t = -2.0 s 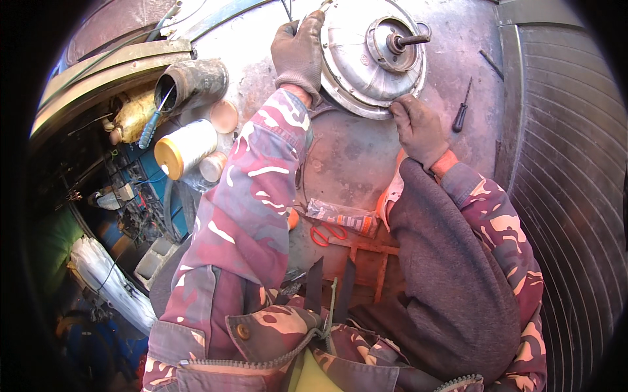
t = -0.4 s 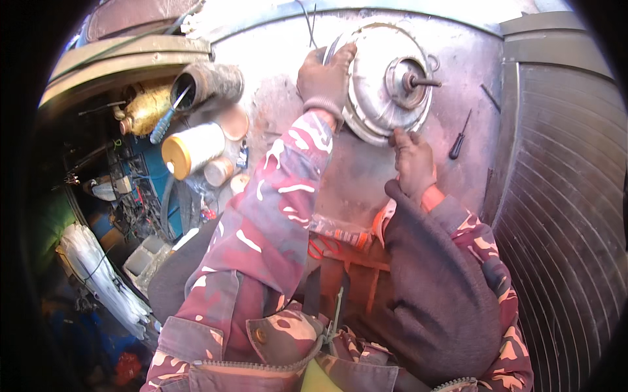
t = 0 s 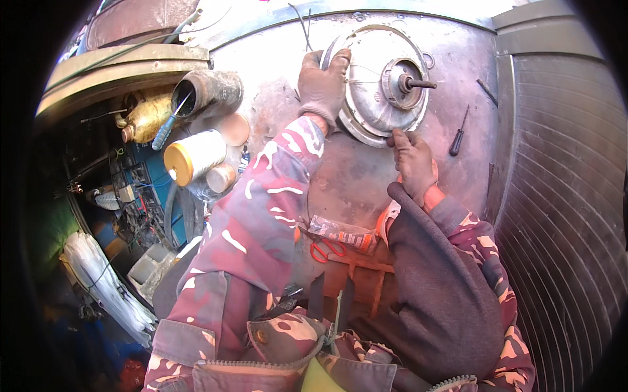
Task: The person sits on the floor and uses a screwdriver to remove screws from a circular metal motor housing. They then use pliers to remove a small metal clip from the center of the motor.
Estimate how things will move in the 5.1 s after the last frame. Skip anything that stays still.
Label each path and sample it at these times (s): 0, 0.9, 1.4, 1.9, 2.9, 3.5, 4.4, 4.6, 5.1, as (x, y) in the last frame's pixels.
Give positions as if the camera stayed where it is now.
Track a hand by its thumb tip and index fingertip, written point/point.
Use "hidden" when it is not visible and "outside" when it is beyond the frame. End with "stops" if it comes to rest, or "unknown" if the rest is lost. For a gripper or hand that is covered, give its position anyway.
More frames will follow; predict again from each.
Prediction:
left hand: (347, 51)/(328, 55) (342, 34)/(326, 46) (341, 40)/(322, 50) (338, 32)/(327, 42) (344, 33)/(332, 46) (346, 35)/(331, 45) (346, 44)/(331, 48) (338, 58)/(322, 64) (356, 29)/(344, 34)
right hand: (395, 129)/(389, 144) (408, 120)/(405, 129) (407, 121)/(403, 134) (416, 122)/(414, 127) (385, 124)/(383, 125) (383, 129)/(389, 126) (383, 130)/(378, 143) (393, 129)/(389, 143) (394, 128)/(392, 141)

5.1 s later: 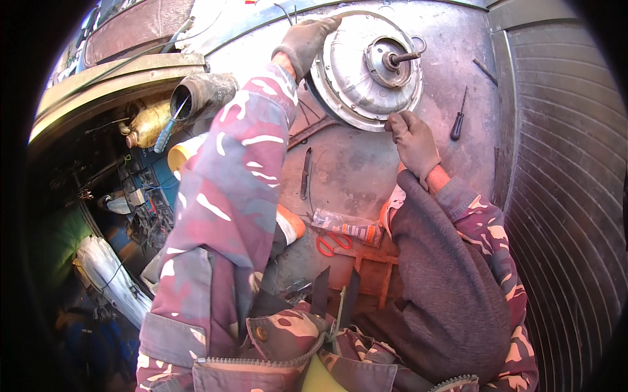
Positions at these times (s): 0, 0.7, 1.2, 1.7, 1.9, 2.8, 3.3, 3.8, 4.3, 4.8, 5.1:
left hand: (339, 18)/(330, 25) (327, 38)/(314, 47) (326, 42)/(314, 51) (325, 34)/(314, 46) (324, 32)/(314, 45) (323, 31)/(316, 43) (323, 33)/(318, 44) (323, 34)/(315, 43) stops
right hand: (390, 114)/(390, 128) (401, 112)/(394, 125) (402, 114)/(393, 127) (405, 113)/(395, 123) (410, 114)/(403, 120) (406, 115)/(404, 117) (405, 118)/(407, 117) (405, 120)/(410, 116) (403, 120)/(412, 124) (407, 120)/(414, 120) (411, 122)/(412, 119)

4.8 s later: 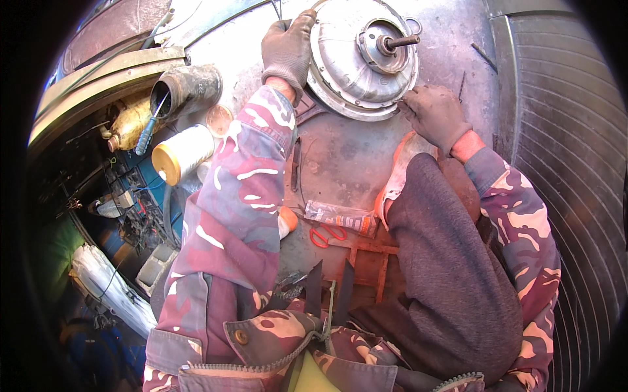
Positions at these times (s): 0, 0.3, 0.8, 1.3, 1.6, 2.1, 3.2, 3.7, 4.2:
round silver hub motor with axle: (362, 58) (362, 58) (362, 56) (361, 58) (362, 58) (358, 51) (360, 49) (355, 46) (354, 46)
left hand: (311, 16)/(300, 24) (307, 17)/(301, 23) (309, 11)/(305, 23) (316, 19)/(303, 29) (314, 17)/(291, 17) (306, 19)/(296, 33) (337, 18)/outside outside/(308, 10) (306, 28)/(299, 33)
right hand: (402, 106)/(409, 106) (407, 108)/(407, 105) (395, 101)/(398, 107) (392, 103)/(395, 114) (390, 110)/(396, 118) (392, 85)/(392, 107) (386, 92)/(385, 110) (392, 84)/(405, 96) (405, 79)/(419, 87)

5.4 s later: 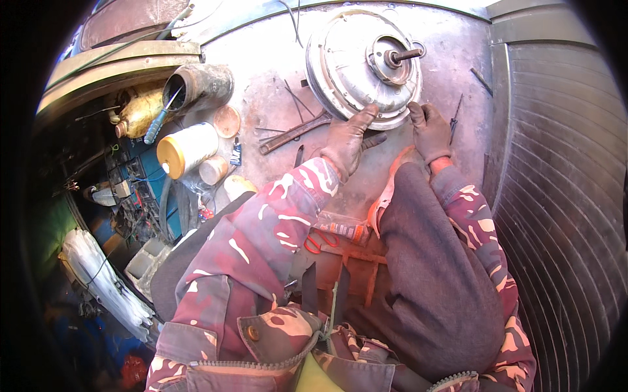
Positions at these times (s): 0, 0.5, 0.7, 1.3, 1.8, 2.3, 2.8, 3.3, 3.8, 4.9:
small metal hex key: hidden hidden hidden (416, 104) (414, 99) (418, 98) (387, 100) stops
left hand: (371, 106)/(376, 105) (372, 106)/(377, 103) (374, 105)/(378, 103) (341, 85)/(340, 75) (337, 67)/(331, 63) (340, 71)/(331, 63) (340, 71)/(334, 65) (342, 71)/(336, 67) (344, 72)/(335, 66) (343, 75)/(332, 70)
right hand: (408, 104)/(417, 115) (409, 103)/(417, 115) (408, 102)/(417, 114) (417, 106)/(419, 103) (418, 100)/(419, 95) (418, 103)/(419, 100) (389, 104)/(391, 98) stops

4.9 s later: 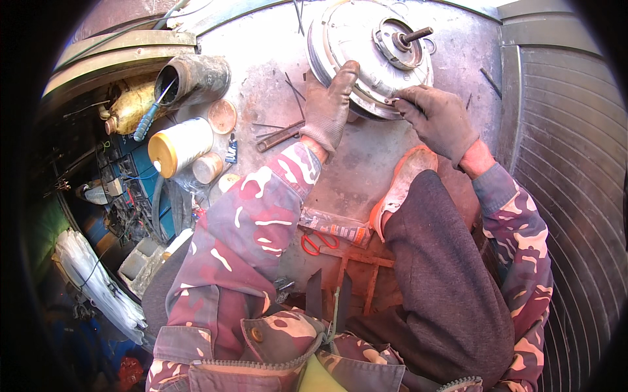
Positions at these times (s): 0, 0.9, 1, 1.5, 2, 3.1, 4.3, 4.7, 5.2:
left hand: (350, 68)/(338, 62) (352, 68)/(340, 63) (351, 68)/(340, 64) (353, 67)/(342, 62) (355, 67)/(346, 62) (354, 73)/(338, 67) (364, 71)/(335, 65) (363, 71)/(337, 65) (365, 76)/(339, 68)
right hand: (398, 103)/(398, 96) (400, 103)/(398, 99) (400, 103)/(399, 99) (399, 104)/(401, 97) (395, 104)/(402, 100) (394, 108)/(398, 104) (401, 108)/(403, 102) stops

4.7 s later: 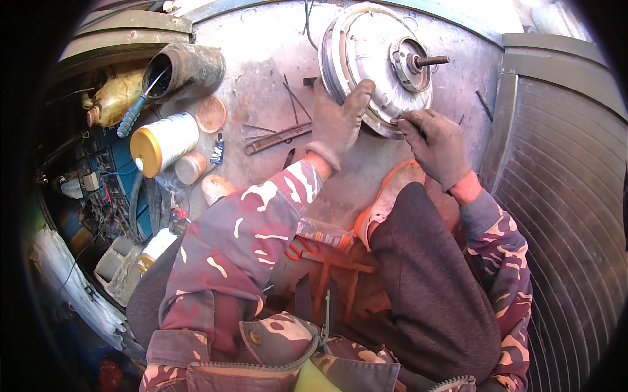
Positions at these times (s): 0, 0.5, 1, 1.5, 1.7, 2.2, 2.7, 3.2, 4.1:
left hand: (373, 86)/(342, 74) (373, 91)/(343, 77) (370, 92)/(351, 82) (352, 48)/(328, 41) (353, 48)/(330, 43) (373, 63)/(344, 20) (410, 98)/(435, 50) (411, 104)/(421, 61) (413, 103)/(419, 58)
right hand: (402, 125)/(404, 119) (401, 130)/(406, 124) (397, 129)/(401, 125) (392, 124)/(395, 128) (390, 123)/(395, 128) (387, 126)/(391, 130) (387, 129)/(391, 131) (384, 131)/(389, 132) (385, 129)/(387, 135)

